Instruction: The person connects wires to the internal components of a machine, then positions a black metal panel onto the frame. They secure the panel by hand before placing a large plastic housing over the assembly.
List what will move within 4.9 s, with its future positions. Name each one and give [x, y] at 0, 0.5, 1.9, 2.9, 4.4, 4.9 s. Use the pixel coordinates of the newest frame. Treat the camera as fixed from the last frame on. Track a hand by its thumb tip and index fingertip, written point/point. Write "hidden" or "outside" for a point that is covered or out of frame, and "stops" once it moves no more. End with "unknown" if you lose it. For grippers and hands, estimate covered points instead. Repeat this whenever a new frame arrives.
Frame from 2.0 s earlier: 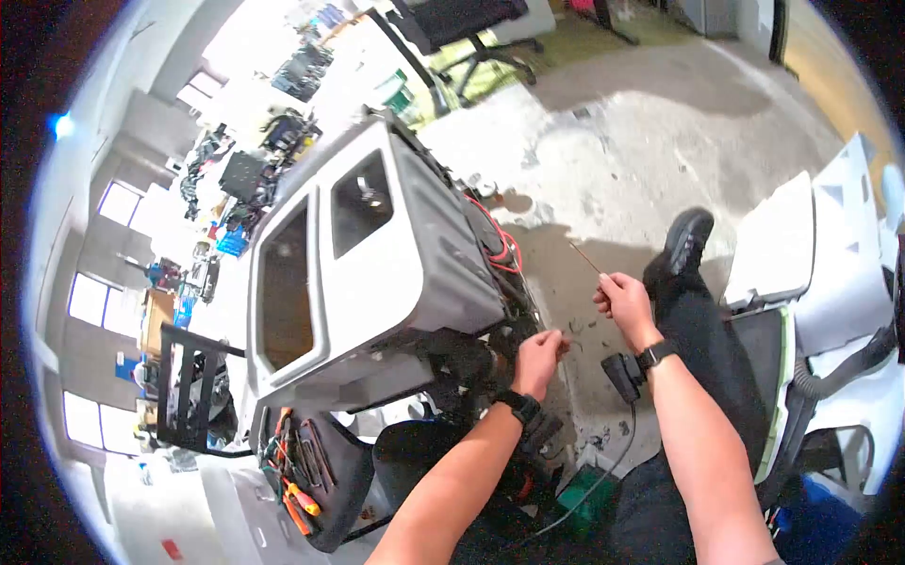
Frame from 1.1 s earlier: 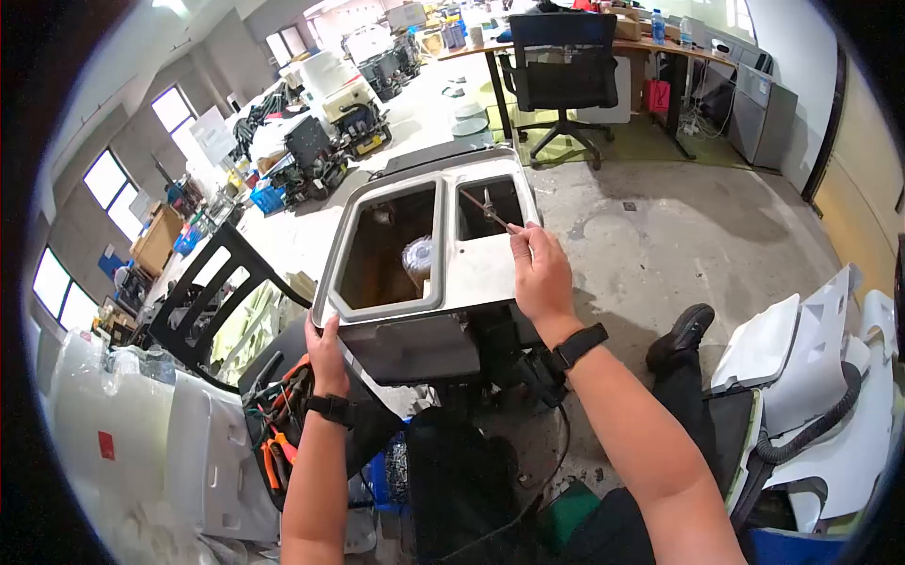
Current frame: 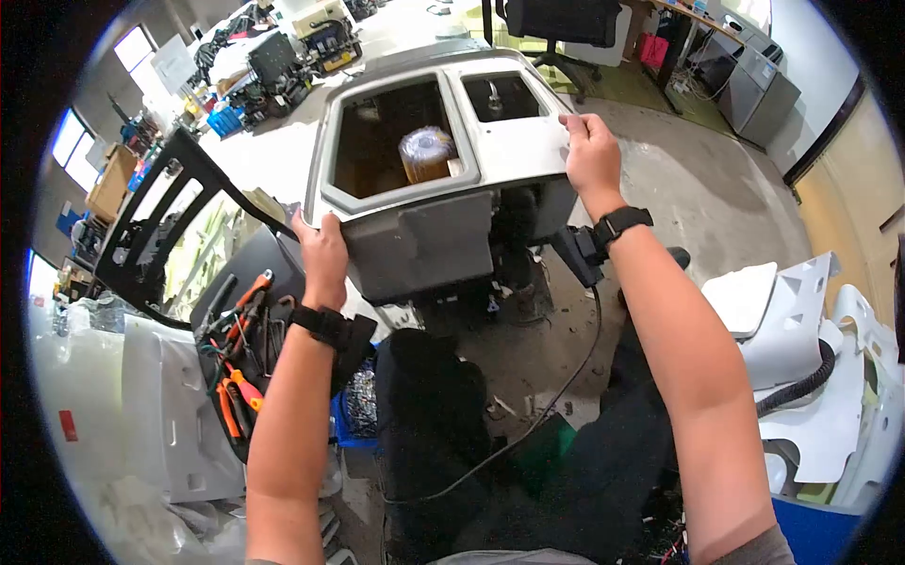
wheeled machine with grey plastic tank housing: [441, 191] [430, 188] [505, 189] [572, 200] [588, 198] [590, 192]
thin copper-colored hex key: [546, 120] [532, 108] [625, 117] [691, 174] [699, 177] [696, 168]
left hand: [328, 214]/[307, 205] [316, 193]/[304, 183] [506, 248]/[484, 195] [480, 134]/[456, 93] [506, 154]/[492, 128] [508, 159]/[496, 131]
right hand: [571, 115]/[567, 127] [549, 103]/[542, 111] [642, 151]/[631, 158] [705, 195]/[698, 198] [712, 201]/[707, 200] [715, 198]/[707, 195]

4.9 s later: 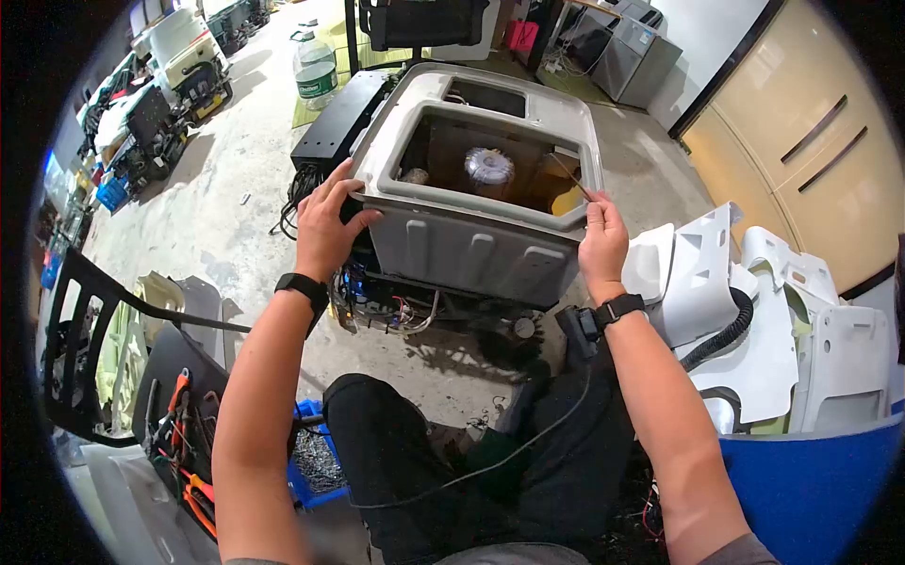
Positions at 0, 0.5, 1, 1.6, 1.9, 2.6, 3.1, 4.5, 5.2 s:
wheeled machine with grey plastic tank housing: [467, 212] [481, 190] [482, 195] [468, 145] [479, 138] [476, 134] [467, 135] [472, 133] [475, 143]
thin copper-colored hex key: [571, 177] [583, 165] [569, 173] [557, 177] [567, 168] [572, 187] [586, 189] [576, 185] [586, 156]
left hand: [374, 214]/[358, 187] [398, 210]/[382, 186] [358, 215]/[357, 182] [351, 226]/[342, 189] [368, 222]/[361, 186] [366, 233]/[353, 191] [378, 235]/[353, 196] [375, 229]/[357, 187] [365, 182]/[362, 148]
right hand: [595, 203]/[586, 201] [605, 191]/[597, 186] [593, 204]/[587, 205] [580, 199]/[576, 194] [590, 190]/[587, 190] [591, 195]/[586, 202] [595, 192]/[589, 204] [594, 193]/[586, 197] [607, 175]/[600, 173]

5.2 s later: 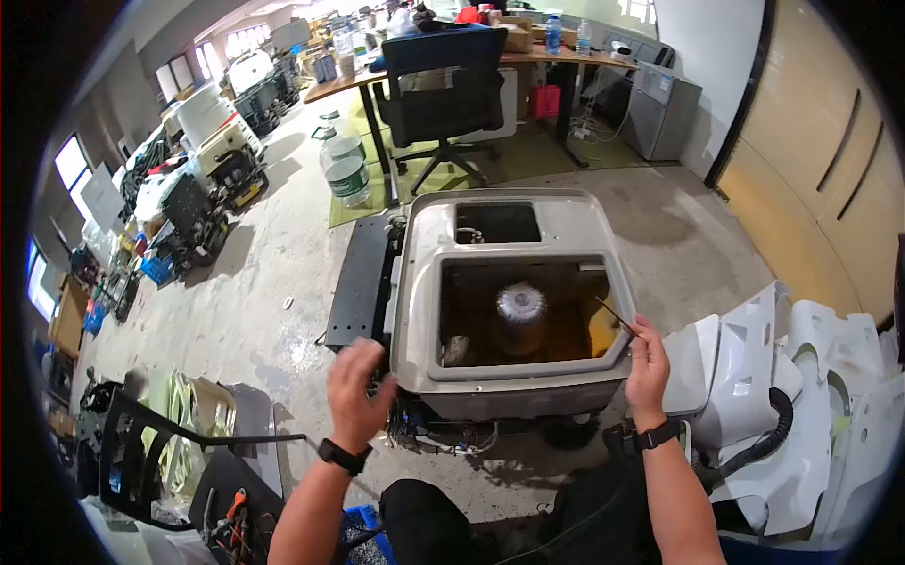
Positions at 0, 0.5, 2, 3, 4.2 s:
wheeled machine with grey plastic tank housing: [498, 314] [507, 306] [561, 285] [546, 260] [519, 259]
thin copper-colored hex key: [617, 315] [615, 317] [569, 260] [572, 259] [572, 251]
left hand: [388, 379]/[378, 351] [368, 337]/[337, 286] [465, 318]/[413, 293] [410, 210]/[405, 212] [400, 221]/[403, 225]
right hand: [639, 338]/[632, 332] [636, 341]/[632, 328] [593, 276]/[592, 278] [595, 273]/[597, 271] [597, 262]/[596, 267]

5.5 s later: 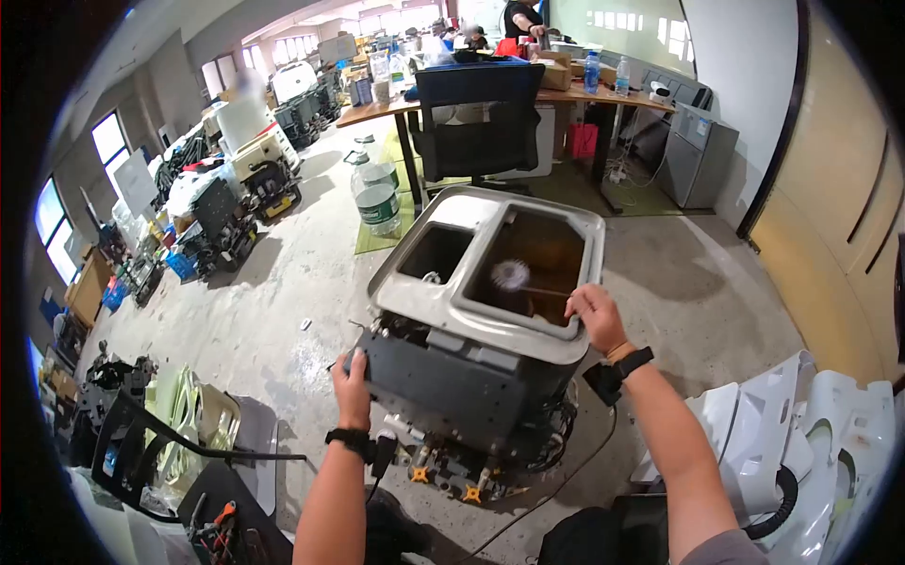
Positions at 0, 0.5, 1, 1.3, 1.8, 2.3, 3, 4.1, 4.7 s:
wheeled machine with grey plastic tank housing: [481, 339] [461, 366] [473, 362] [475, 364] [473, 371] [465, 385] [467, 388] [463, 405] [470, 398]
thin copper-colored hex key: [549, 292] [527, 337] [518, 366] [521, 385] [520, 382] [517, 394] [518, 391] [527, 386] [496, 450]
left hand: [357, 354]/[351, 353] [326, 400]/[325, 393] [347, 377]/[342, 379] [347, 379]/[338, 381] [345, 392]/[335, 392] [335, 417]/[325, 414] [377, 421]/[330, 408] outside outside/[441, 555]
right hand: [576, 298]/[575, 312] [563, 344]/[563, 354] [562, 377]/[556, 375] [549, 394]/[550, 390] [550, 388]/[553, 392] [544, 404]/[550, 406] [546, 403]/[551, 403] [544, 397]/[546, 387] [525, 537]/[524, 537]

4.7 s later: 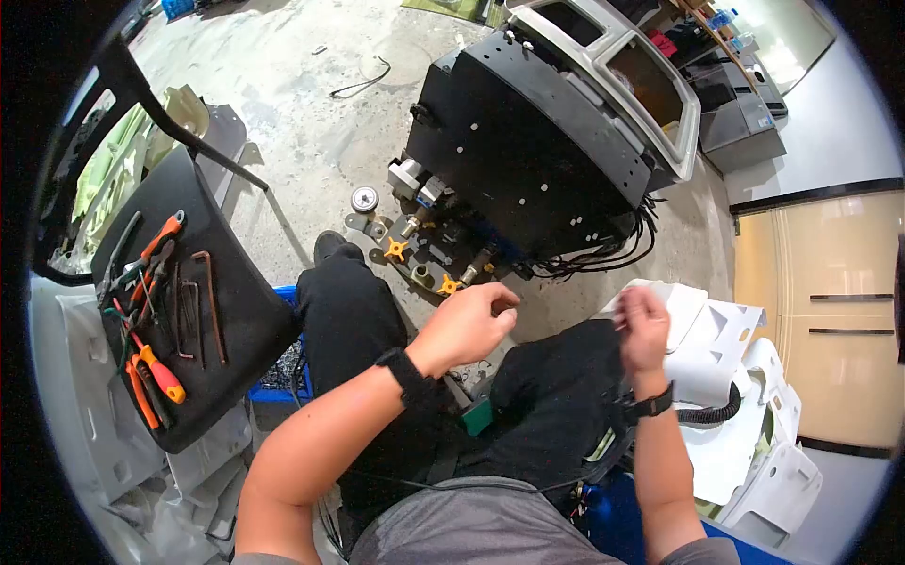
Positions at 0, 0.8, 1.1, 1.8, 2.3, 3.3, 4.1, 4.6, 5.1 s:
thin copper-colored hex key: [602, 196] [516, 256] [520, 239] [514, 250] [518, 243] [509, 249] [516, 244] [526, 278] [513, 286]
left hand: [512, 313]/[509, 301] [519, 257]/[510, 260] [521, 245]/[512, 247] [519, 250]/[509, 255] [520, 245]/[510, 244] [510, 239]/[505, 239] [520, 249]/[509, 244] [509, 249]/[501, 244] [485, 212]/[460, 179]
right hand: [630, 291]/[618, 295] [512, 281]/[504, 287] [510, 268]/[502, 274] [555, 246]/[545, 258] [516, 273]/[505, 267] [499, 259]/[494, 253] [498, 276]/[494, 276] [527, 299]/[515, 304] [520, 306]/[512, 316]

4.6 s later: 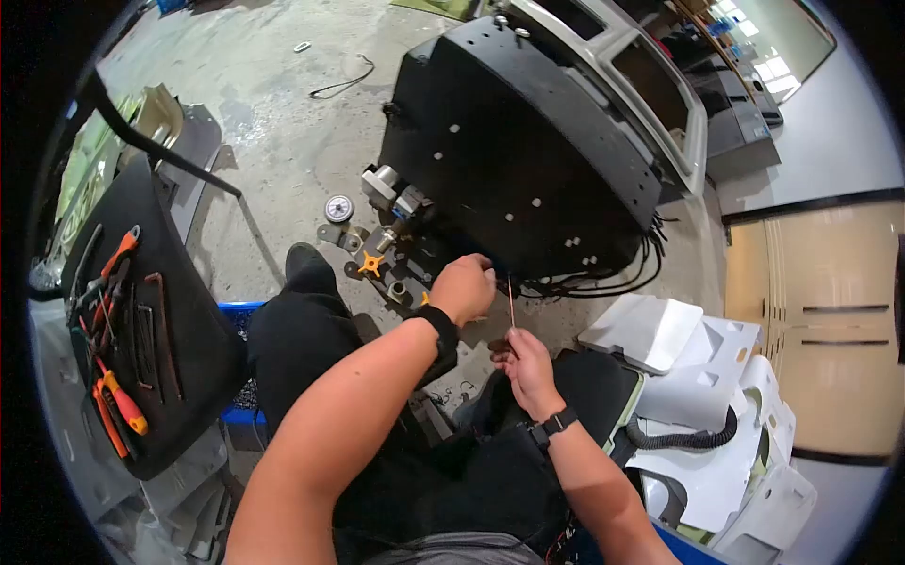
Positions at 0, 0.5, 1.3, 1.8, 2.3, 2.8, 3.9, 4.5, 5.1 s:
thin copper-colored hex key: [512, 304] [497, 312] [500, 309] [519, 311] [531, 314] [272, 351] [105, 328] hidden hidden
thin dark hex key: hidden hidden hidden hidden hidden [91, 436] [91, 436] [97, 391] [548, 315]
left hand: [493, 271]/[484, 265] [467, 229]/[438, 190] [463, 259]/[464, 237] [521, 297]/[509, 302] [541, 314]/[523, 315] [255, 363]/[260, 346] [139, 342]/[136, 340] [122, 341]/[117, 344] [518, 313]/[510, 315]
right hand: [512, 327]/[499, 333] [505, 334]/[495, 345] [507, 336]/[496, 347] [522, 338]/[507, 346] [548, 341]/[523, 351] [527, 346]/[513, 358] [509, 352]/[498, 363] [503, 356]/[491, 361] [516, 322]/[498, 329]

